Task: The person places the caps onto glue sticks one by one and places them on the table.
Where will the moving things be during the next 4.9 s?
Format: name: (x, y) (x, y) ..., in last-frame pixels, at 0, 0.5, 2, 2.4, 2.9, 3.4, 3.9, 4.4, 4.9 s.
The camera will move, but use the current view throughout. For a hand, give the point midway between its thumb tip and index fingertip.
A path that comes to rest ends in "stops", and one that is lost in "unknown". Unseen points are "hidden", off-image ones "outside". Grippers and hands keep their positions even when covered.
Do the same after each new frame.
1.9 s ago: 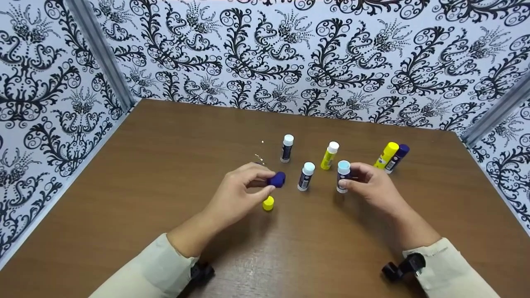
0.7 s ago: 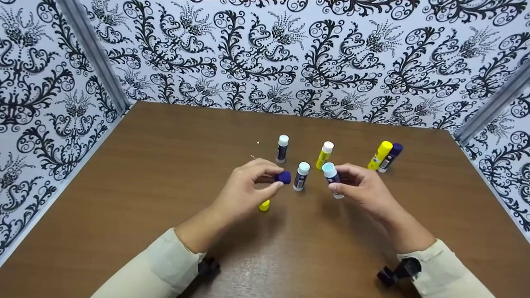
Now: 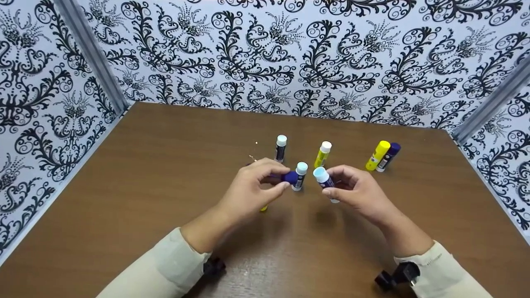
navy glue stick: (327, 185) (324, 188) (316, 197) (316, 198) (317, 200) (318, 200) (319, 201) (318, 202) (318, 206)
navy cap: (290, 178) (290, 180) (292, 189) (294, 191) (295, 196) (296, 198) (297, 199) (298, 200) (300, 203)
left hand: (293, 182) (291, 185) (296, 193) (296, 196) (298, 198) (299, 200) (300, 201) stops
right hand: (324, 187) (321, 191) (311, 203) (310, 203) (310, 203) (310, 204) stops

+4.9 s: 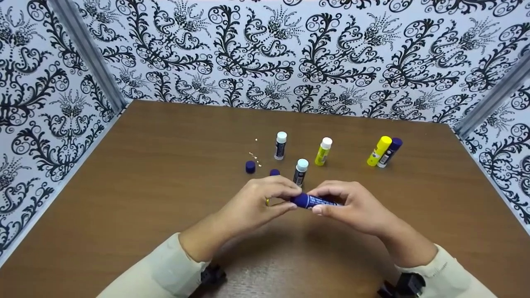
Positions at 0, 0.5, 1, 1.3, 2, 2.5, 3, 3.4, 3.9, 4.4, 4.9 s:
navy glue stick: (320, 204) (319, 205) (322, 205) (322, 204) (328, 197) (335, 187) (352, 168) (363, 159) (376, 150) (393, 141) (411, 141)
navy cap: (301, 200) (301, 201) (304, 202) (304, 201) (310, 192) (318, 179) (342, 157) (357, 144) (375, 132) (396, 124) (418, 124)
left hand: (303, 203) (304, 204) (306, 204) (306, 204) (305, 194) (297, 176) (287, 167) (284, 167) (283, 170) (281, 177) (276, 180)
right hand: (311, 205) (313, 207) (314, 208) (314, 209) (320, 200) (327, 189) (348, 170) (360, 158) (375, 146) (395, 136) (415, 135)

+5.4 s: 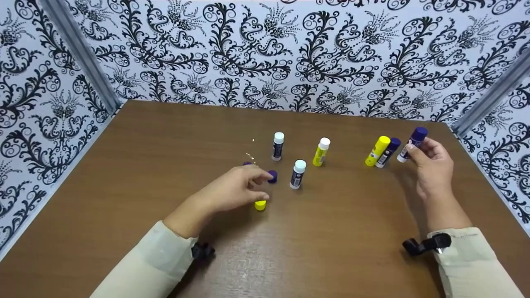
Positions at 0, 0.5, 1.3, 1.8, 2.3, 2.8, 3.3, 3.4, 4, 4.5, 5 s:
navy glue stick: (410, 147) (400, 154) (396, 157) stops
navy cap: (419, 134) (410, 142) (405, 145) stops
left hand: (272, 191) (271, 200) (269, 209) stops
right hand: (412, 144) (404, 151) (400, 154) (399, 155) (400, 155) (400, 155) (399, 155) (400, 155) (400, 153) (407, 148) (411, 145)

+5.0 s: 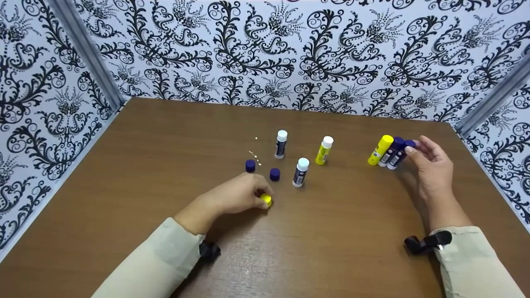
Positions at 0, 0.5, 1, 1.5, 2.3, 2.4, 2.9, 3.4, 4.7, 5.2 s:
yellow cap: (266, 200) (268, 200) (271, 199) (272, 198) (273, 198) (273, 198) (275, 196) (276, 196) stops
left hand: (271, 207) (273, 206) (276, 204) (277, 204) (278, 202) (278, 203) (281, 201) stops
right hand: (414, 145) (422, 139) (424, 134) (417, 131) (407, 130) (405, 131) (386, 129) (367, 125) (332, 144) (327, 148)

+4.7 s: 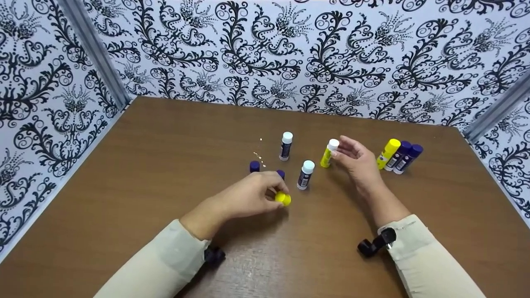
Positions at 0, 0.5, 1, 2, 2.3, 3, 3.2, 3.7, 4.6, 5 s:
yellow cap: (283, 199) (284, 200) (285, 200) (286, 201) (286, 201) (286, 201) (286, 200) (286, 199) (287, 194) (289, 186)
yellow glue stick: (330, 153) (330, 153) (329, 153) (330, 154) (330, 154) (332, 154) (334, 153) (335, 155) (342, 160) (339, 165)
left hand: (288, 204) (288, 204) (289, 205) (290, 206) (289, 206) (288, 206) (288, 205) (289, 204) (288, 199) (291, 191)
right hand: (337, 147) (333, 151) (331, 153) (329, 155) (330, 155) (332, 154) (334, 153) (335, 156) (340, 162) (339, 167)

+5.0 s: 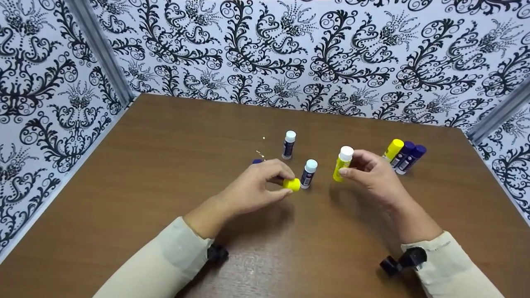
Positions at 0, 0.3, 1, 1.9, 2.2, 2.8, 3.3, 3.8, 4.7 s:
yellow cap: (292, 185) (293, 182) (292, 170) (296, 172) (297, 172) (299, 176) (302, 181) (301, 184) (303, 190)
yellow glue stick: (343, 164) (342, 166) (335, 172) (329, 180) (328, 181) (325, 185) (323, 188) (324, 191) (324, 194)
left hand: (294, 189) (296, 186) (295, 176) (298, 176) (299, 177) (301, 183) (303, 187) (304, 190) (305, 195)
right hand: (342, 167) (341, 168) (334, 174) (324, 183) (323, 185) (320, 190) (317, 194) (317, 197) (315, 199)

